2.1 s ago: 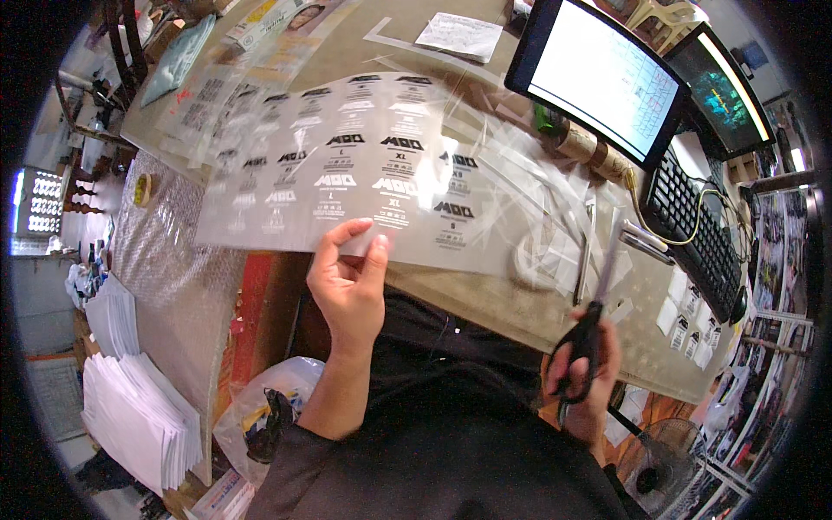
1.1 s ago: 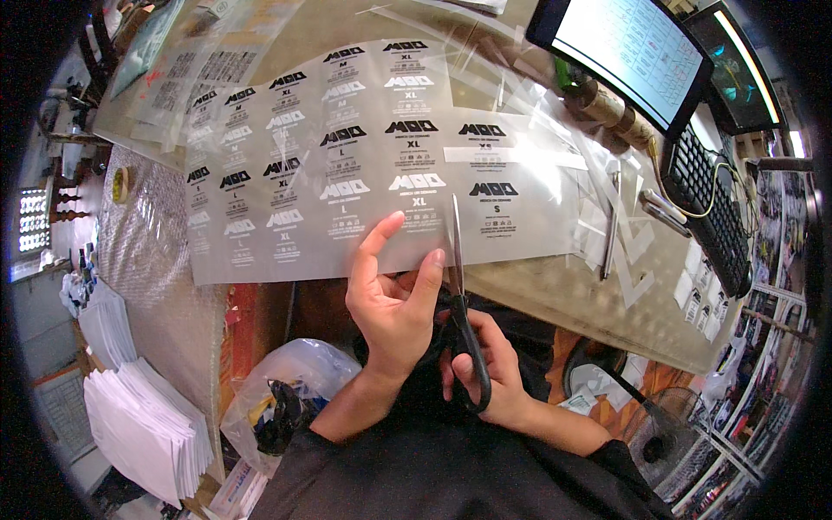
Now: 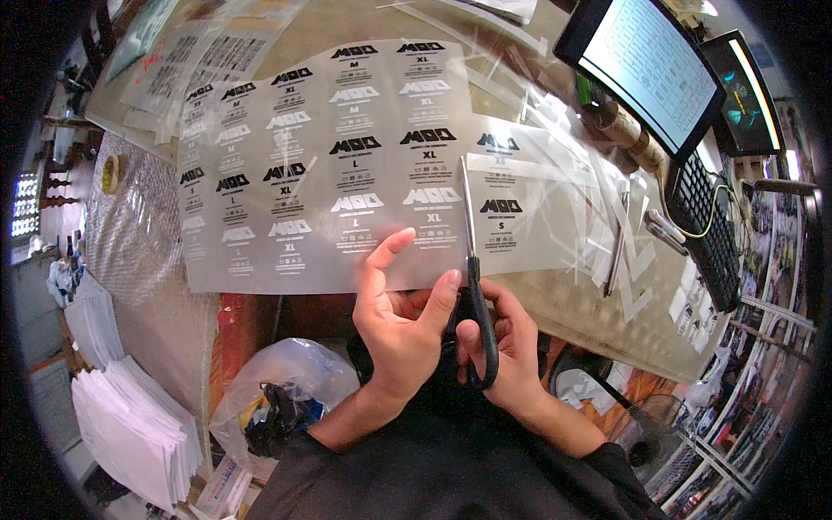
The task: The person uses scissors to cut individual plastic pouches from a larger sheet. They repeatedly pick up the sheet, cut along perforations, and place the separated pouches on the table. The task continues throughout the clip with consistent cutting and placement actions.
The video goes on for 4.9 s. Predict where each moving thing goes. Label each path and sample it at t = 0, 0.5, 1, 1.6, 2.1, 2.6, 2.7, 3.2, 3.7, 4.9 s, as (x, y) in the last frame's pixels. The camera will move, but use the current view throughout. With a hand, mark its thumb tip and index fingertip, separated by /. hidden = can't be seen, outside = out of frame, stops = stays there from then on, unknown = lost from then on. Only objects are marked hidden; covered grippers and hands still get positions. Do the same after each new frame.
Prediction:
black-handled scissors: (474, 276) (476, 240) (470, 206) (462, 172) (458, 132) (525, 109) (591, 135) (662, 268) (650, 274) (565, 346)
large translucent sheet of printed labels: (331, 169) (327, 172) (322, 173) (316, 174) (315, 172) (301, 130) (292, 109) stops
translucent size S label: (501, 224) (502, 220) (498, 213) hidden hidden (494, 216) (494, 216) (494, 216) (490, 209) (519, 229)
translucent size XS label: (499, 156) (499, 156) (496, 158) (493, 158) (490, 158) (488, 157) (488, 157) (488, 157) (481, 120) (471, 161)
left hand: (450, 275)/(407, 235) (451, 278)/(406, 232) (446, 279)/(397, 232) (442, 288)/(396, 237) (441, 290)/(397, 242) (391, 235)/(352, 180) (383, 215)/(349, 155) (471, 234)/(466, 189) (449, 228)/(428, 111) (507, 266)/(508, 207)
right hand: (454, 325)/(463, 283) (459, 285)/(467, 249) (452, 247)/(462, 221) (444, 212)/(455, 188) (443, 150)/(451, 152) (515, 113)/(501, 121) (600, 148)/(567, 139) (660, 300)/(641, 264) (633, 312)/(632, 274) (576, 398)/(535, 343)

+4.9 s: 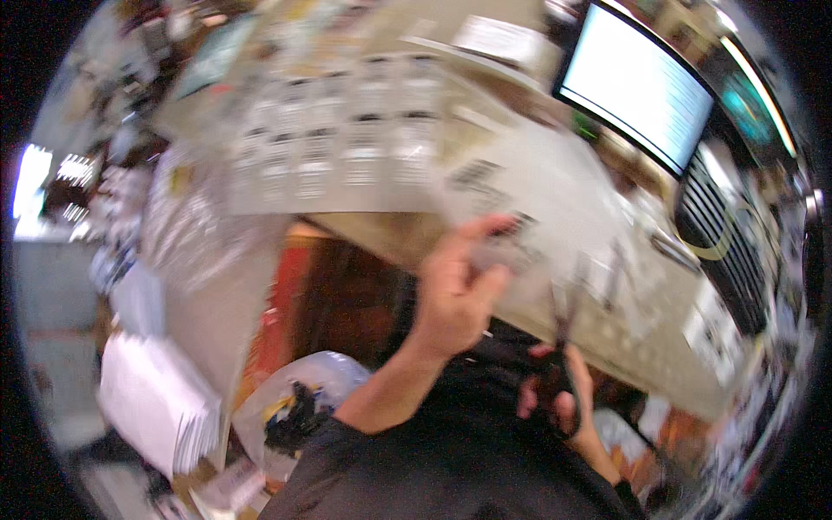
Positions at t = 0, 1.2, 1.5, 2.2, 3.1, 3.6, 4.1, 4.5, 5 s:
black-handled scissors: (562, 351) (535, 373) (519, 367) (519, 364) (517, 366) (521, 356) (526, 340) (532, 329) (558, 302)
translucent size S label: (517, 240) (507, 265) (503, 287) (502, 286) (502, 288) (503, 296) (504, 301) (507, 307) (525, 307)
translucent size XS label: (481, 186) (508, 209) (503, 230) (501, 230) (501, 232) (504, 239) (506, 243) (510, 247) (540, 248)
left hand: (505, 270)/(507, 221) (506, 294)/(499, 242) (506, 314)/(497, 258) (506, 312)/(494, 258) (506, 315)/(495, 260) (507, 324)/(497, 270) (507, 330)/(498, 276) (507, 336)/(498, 282) (514, 335)/(519, 283)
right hand: (565, 396)/(538, 352) (537, 412)/(514, 376) (519, 409)/(500, 369) (513, 407)/(503, 367) (506, 407)/(503, 373) (500, 395)/(507, 360) (503, 377)/(512, 346) (508, 366)/(517, 335) (537, 333)/(541, 309)

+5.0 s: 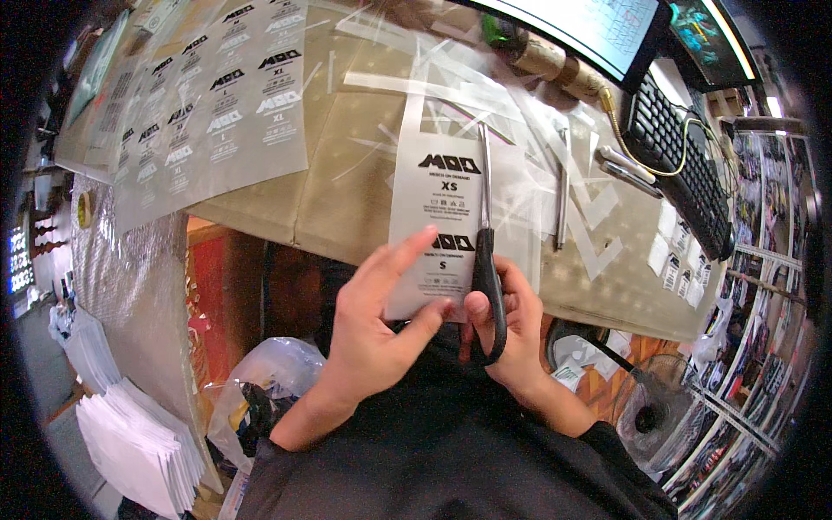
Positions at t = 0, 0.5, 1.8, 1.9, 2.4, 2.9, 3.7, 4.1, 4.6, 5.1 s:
black-handled scissors: (486, 250) (508, 324) (511, 339) (511, 340) (508, 340) (507, 339) (520, 310) (517, 317) (526, 330) (524, 323)
translucent size S label: (443, 264) (368, 297) (387, 352) (386, 353) (382, 353) (377, 353) (455, 194) (439, 200) (454, 116) (474, 132)
translucent size XS label: (449, 186) (413, 228) (448, 304) (447, 304) (444, 304) (441, 305) (509, 231) (515, 236) (484, 223) (487, 238)
left hand: (436, 302)/(427, 237) (343, 332)/(376, 226) (353, 370)/(416, 289) unknown
right hand: (464, 296)/(468, 260) (538, 374)/(493, 333) (538, 394)/(498, 350) (535, 397)/(498, 351) (529, 408)/(499, 349) (526, 408)/(501, 346) (484, 372)/(498, 311) (481, 381)/(492, 321) (536, 402)/(499, 332) (517, 397)/(499, 319)

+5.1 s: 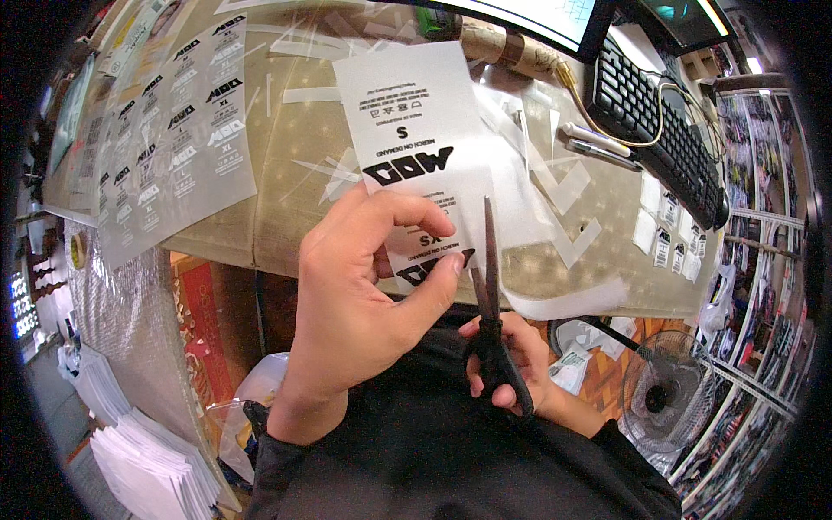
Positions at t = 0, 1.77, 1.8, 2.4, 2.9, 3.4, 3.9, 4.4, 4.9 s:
black-handled scissors: (491, 322) (501, 308) (501, 308) (509, 290) (523, 271) (527, 288) (557, 324) (554, 330) (551, 323)
translucent size S label: (402, 133) (445, 144) (447, 144) (466, 165) (485, 196) (482, 218) (474, 283) (478, 307) (474, 298)
translucent size XS label: (429, 240) (457, 257) (458, 257) (467, 267) (479, 287) (449, 312) (414, 354) (415, 371) (412, 360)
left hand: (436, 262)/(431, 225) (461, 285)/(458, 237) (461, 285)/(459, 237) (474, 294)/(474, 248) (476, 312)/(485, 271) (444, 332)/(496, 209) (410, 380)/(487, 273) (404, 393)/(496, 295) (399, 385)/(488, 286)
right hand: (488, 401)/(467, 320) (472, 387)/(478, 311) (471, 386)/(479, 311) (484, 375)/(489, 295) (481, 346)/(496, 277) (499, 367)/(503, 295) (585, 401)/(543, 327) (581, 400)/(552, 334) (562, 389)/(549, 324)

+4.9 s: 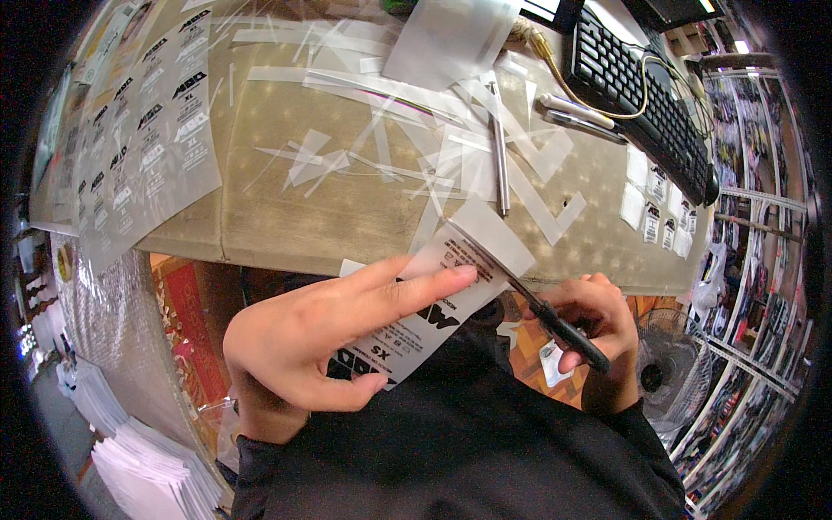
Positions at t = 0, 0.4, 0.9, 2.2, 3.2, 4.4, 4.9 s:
black-handled scissors: (536, 304) (550, 225) (564, 199) (540, 293) (526, 271) (602, 250) (632, 271)
translucent size S label: (445, 281) (470, 178) (417, 110) (517, 168) (502, 150) (596, 188) (603, 185)
translucent size XS label: (381, 351) (400, 252) (358, 185) (425, 272) (417, 261) (564, 289) (611, 268)
left hand: (371, 377)/(458, 267) (399, 290)/(482, 165) (351, 204)/(396, 131) (416, 305)/(477, 179) (416, 292)/(471, 165) (559, 290)/(594, 201) (573, 269)/(601, 197)
right hand: (551, 374)/(534, 305) (557, 296)/(542, 240) (577, 266)/(549, 210) (569, 377)/(533, 293) (544, 347)/(528, 279) (580, 305)/(598, 252) (623, 278)/(643, 249)

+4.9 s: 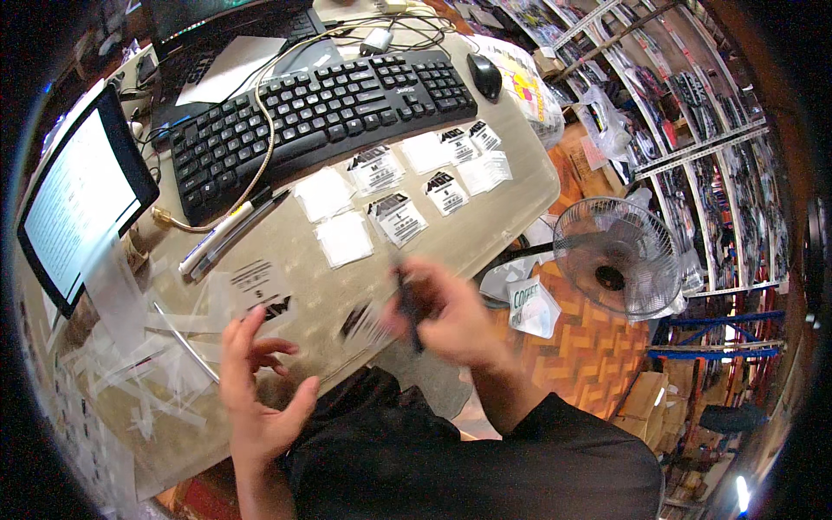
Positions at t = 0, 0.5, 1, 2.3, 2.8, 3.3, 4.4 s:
black-handled scissors: (404, 296) (519, 115) (536, 117) (534, 151) (530, 157) (504, 218) (239, 440)
translucent size S label: (259, 294) (250, 339) (220, 376) (219, 376) (221, 371) (176, 393) (155, 428)
translucent size XS label: (368, 322) (493, 134) stops
left hand: (298, 380)/(256, 313) (259, 373)/(244, 360) (236, 373)/(192, 340) (236, 378)/(196, 345) (234, 378)/(201, 354) (189, 397)/(161, 377) (172, 438)/(141, 416)
right hand: (396, 314)/(402, 260) (505, 132)/(520, 115) (515, 135)/(538, 124) (517, 168)/(543, 154) (520, 169)/(538, 151) (474, 245)/(488, 210) (262, 506)/(238, 428)

